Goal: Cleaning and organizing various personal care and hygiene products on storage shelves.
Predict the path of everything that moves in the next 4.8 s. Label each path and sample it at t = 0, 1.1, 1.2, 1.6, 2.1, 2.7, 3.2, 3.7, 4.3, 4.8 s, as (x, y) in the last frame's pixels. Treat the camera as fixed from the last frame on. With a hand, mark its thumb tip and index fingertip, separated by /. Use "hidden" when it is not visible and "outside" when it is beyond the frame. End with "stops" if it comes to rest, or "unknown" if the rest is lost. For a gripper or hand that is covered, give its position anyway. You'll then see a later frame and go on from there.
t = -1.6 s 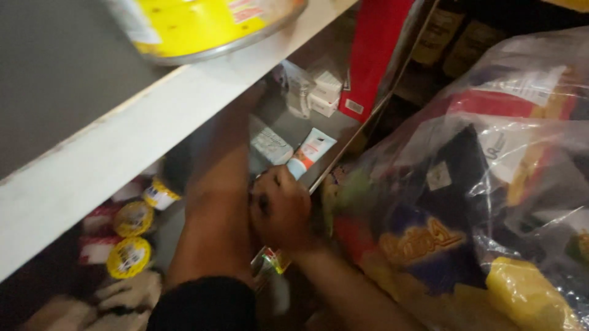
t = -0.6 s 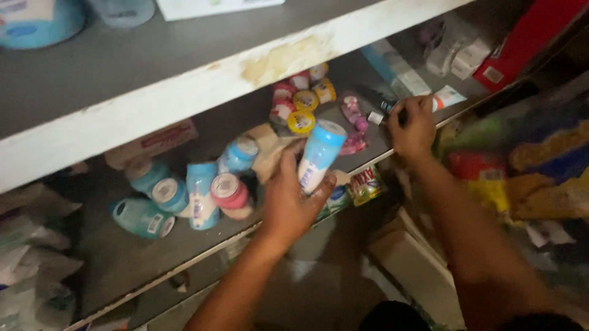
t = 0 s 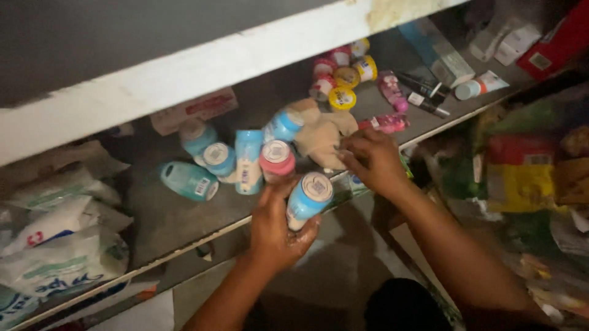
beige cleaning cloth: (324, 138) (310, 213) (336, 194) (288, 211) (307, 221) (280, 203) (325, 216) (270, 247) (300, 186) (275, 202)
blue and white powder bottle: (308, 200) (356, 252) (358, 262) (324, 248) (280, 230) (266, 231) (260, 234) (272, 230) (288, 226) (291, 263)
left hand: (314, 217)/(293, 179) (359, 273)/(340, 221) (368, 283)/(349, 232) (286, 239)/(274, 214) (268, 236)/(270, 211) (289, 239)/(233, 197) (292, 240)/(246, 208) (292, 242)/(233, 201) (307, 241)/(254, 196) (287, 245)/(263, 212)
right hand: (343, 157)/(348, 140) (335, 196)/(325, 184) (345, 183)/(337, 177) (281, 254)/(287, 213) (353, 246)/(313, 198) (297, 248)/(293, 196) (354, 224)/(318, 211) (256, 286)/(272, 257) (321, 202)/(295, 191) (280, 245)/(283, 202)

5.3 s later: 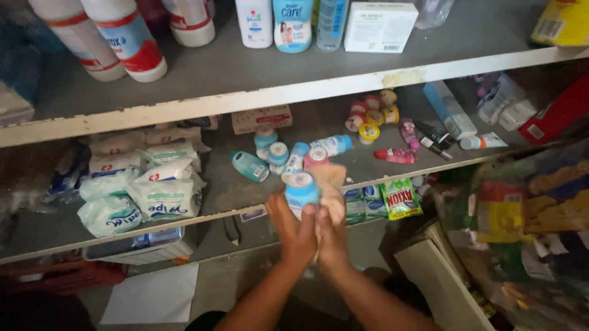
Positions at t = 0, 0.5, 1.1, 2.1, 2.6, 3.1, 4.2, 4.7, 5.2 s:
beige cleaning cloth: (329, 191) (363, 181) (349, 164) (352, 165) (352, 165) (352, 165) (358, 184) (318, 192) (330, 187)
blue and white powder bottle: (301, 195) (334, 201) (301, 185) outside hidden hidden hidden hidden hidden
pink powder bottle: (317, 158) (317, 158) (317, 158) (317, 158) (317, 158) (317, 158) (344, 207) (342, 220) (331, 225)
left hand: (318, 207)/(299, 195) (343, 216)/(330, 185) (322, 200)/(281, 164) outside outside (288, 36)/(272, 42) (355, 225)/(337, 192) (340, 218)/(324, 192) (316, 202)/(323, 200)
right hand: (331, 207)/(322, 189) (361, 176)/(355, 176) (340, 172)/(350, 126) outside unknown

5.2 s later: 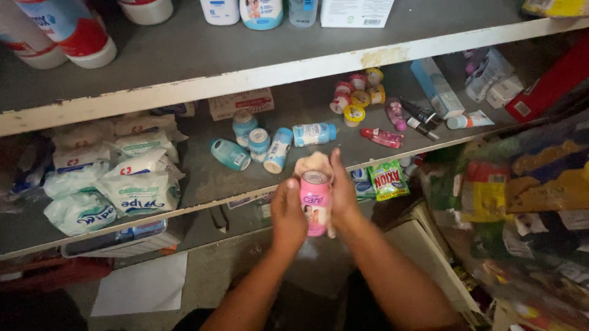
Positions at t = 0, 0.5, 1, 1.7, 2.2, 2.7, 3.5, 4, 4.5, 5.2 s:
beige cleaning cloth: (314, 165) (312, 174) (314, 211) (340, 147) (341, 134) (341, 134) (341, 134) (341, 134) (341, 134) (401, 130)
pink powder bottle: (315, 204) (313, 210) (286, 190) (275, 178) (308, 172) (278, 37) outside outside hidden hidden
blue and white powder bottle: (315, 134) (315, 134) (315, 134) (315, 134) (315, 134) (315, 134) (315, 134) (315, 134) (315, 134) (339, 125)
left hand: (298, 182)/(307, 179) (287, 180)/(295, 178) (318, 194)/(287, 167) (291, 191)/(274, 165) (277, 174)/(287, 144) outside outside outside outside (336, 146)/(323, 118)
right hand: (340, 151)/(308, 161) (307, 202)/(315, 164) (337, 174)/(307, 173) (338, 159)/(340, 148) (304, 184)/(302, 128) unknown

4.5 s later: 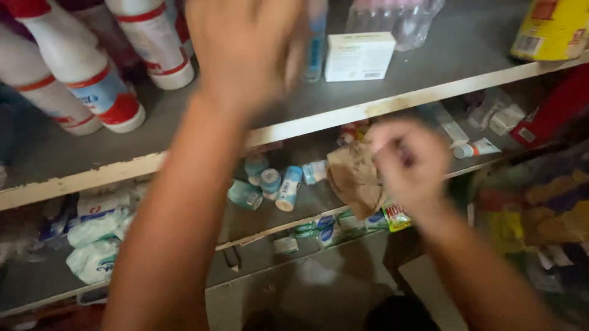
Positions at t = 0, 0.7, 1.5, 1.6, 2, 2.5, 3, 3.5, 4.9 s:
beige cleaning cloth: (354, 177) (407, 172) (342, 218) (346, 208) (334, 226) (337, 214) (332, 221) (339, 232) (335, 174)
blue and white powder bottle: (315, 172) (346, 164) (327, 238) (338, 241) (314, 225) (332, 242) (319, 249) (320, 241) (300, 231)
left hand: (296, 22)/outside (346, 184)/(332, 157) (334, 252)/(321, 223) (347, 253)/(339, 231) (310, 228)/(311, 217) (343, 251)/(311, 215) (341, 250)/(317, 229) (343, 249)/(310, 226) (328, 246)/(295, 214)
right hand: (382, 142)/(379, 140) (400, 175)/(420, 156) (323, 219)/(326, 204) (341, 205)/(325, 197) (348, 216)/(333, 207) (330, 233)/(343, 204) (337, 219)/(320, 228) (342, 218)/(329, 214) (334, 184)/(352, 144)

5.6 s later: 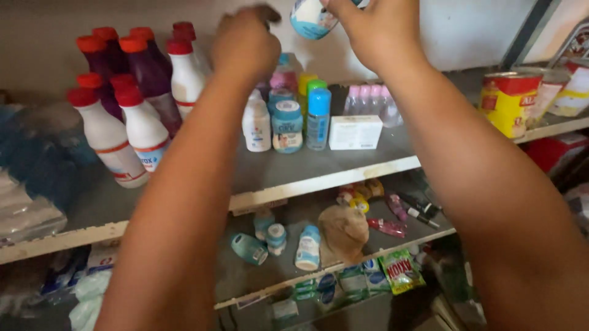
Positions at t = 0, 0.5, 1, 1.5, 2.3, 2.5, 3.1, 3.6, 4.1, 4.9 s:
beige cleaning cloth: (343, 234) (343, 234) (343, 234) (343, 234) (343, 234) (343, 234) (337, 223) (323, 230) (333, 248) (313, 241)
blue and white powder bottle: (315, 17) (326, 18) (325, 29) (308, 47) (309, 63) hidden hidden hidden hidden hidden
blue and white powder bottle: (308, 247) (308, 247) (308, 247) (308, 247) (308, 247) (308, 247) (313, 235) (313, 240) (313, 247) (298, 233)
left hand: (269, 37)/(273, 17) (292, 37)/(283, 42) (298, 38)/(279, 55) (296, 54)/(274, 58) (287, 63)/(278, 59) unknown
right hand: (325, 3)/outside (317, 19)/outside (318, 30)/outside (298, 48)/(310, 21) (305, 43)/(310, 45) unknown

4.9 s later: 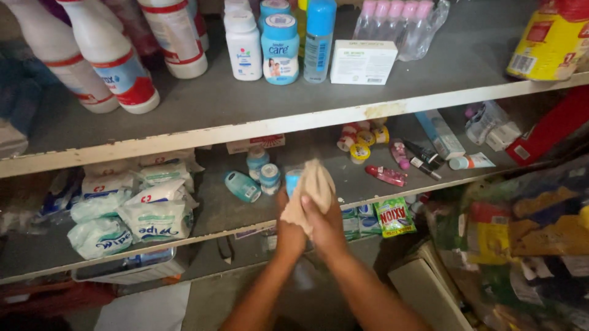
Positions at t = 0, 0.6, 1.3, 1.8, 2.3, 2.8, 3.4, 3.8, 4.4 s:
beige cleaning cloth: (309, 195) (316, 194) (287, 203) (315, 159) (315, 159) (315, 159) (315, 159) (315, 159) (307, 158)
blue and white powder bottle: (294, 184) (299, 201) (294, 201) (289, 201) outside outside outside (338, 4) (341, 15)
left hand: (310, 201)/(293, 184) (314, 213)/(287, 190) (312, 221)/(302, 199) (288, 200)/(285, 188) outside outside outside unknown
right hand: (309, 197)/(316, 173) (319, 196)/(309, 188) (287, 196)/(287, 186) (313, 178)/(310, 151) outside outside outside (387, 105)/(385, 99) (306, 168)/(314, 154)

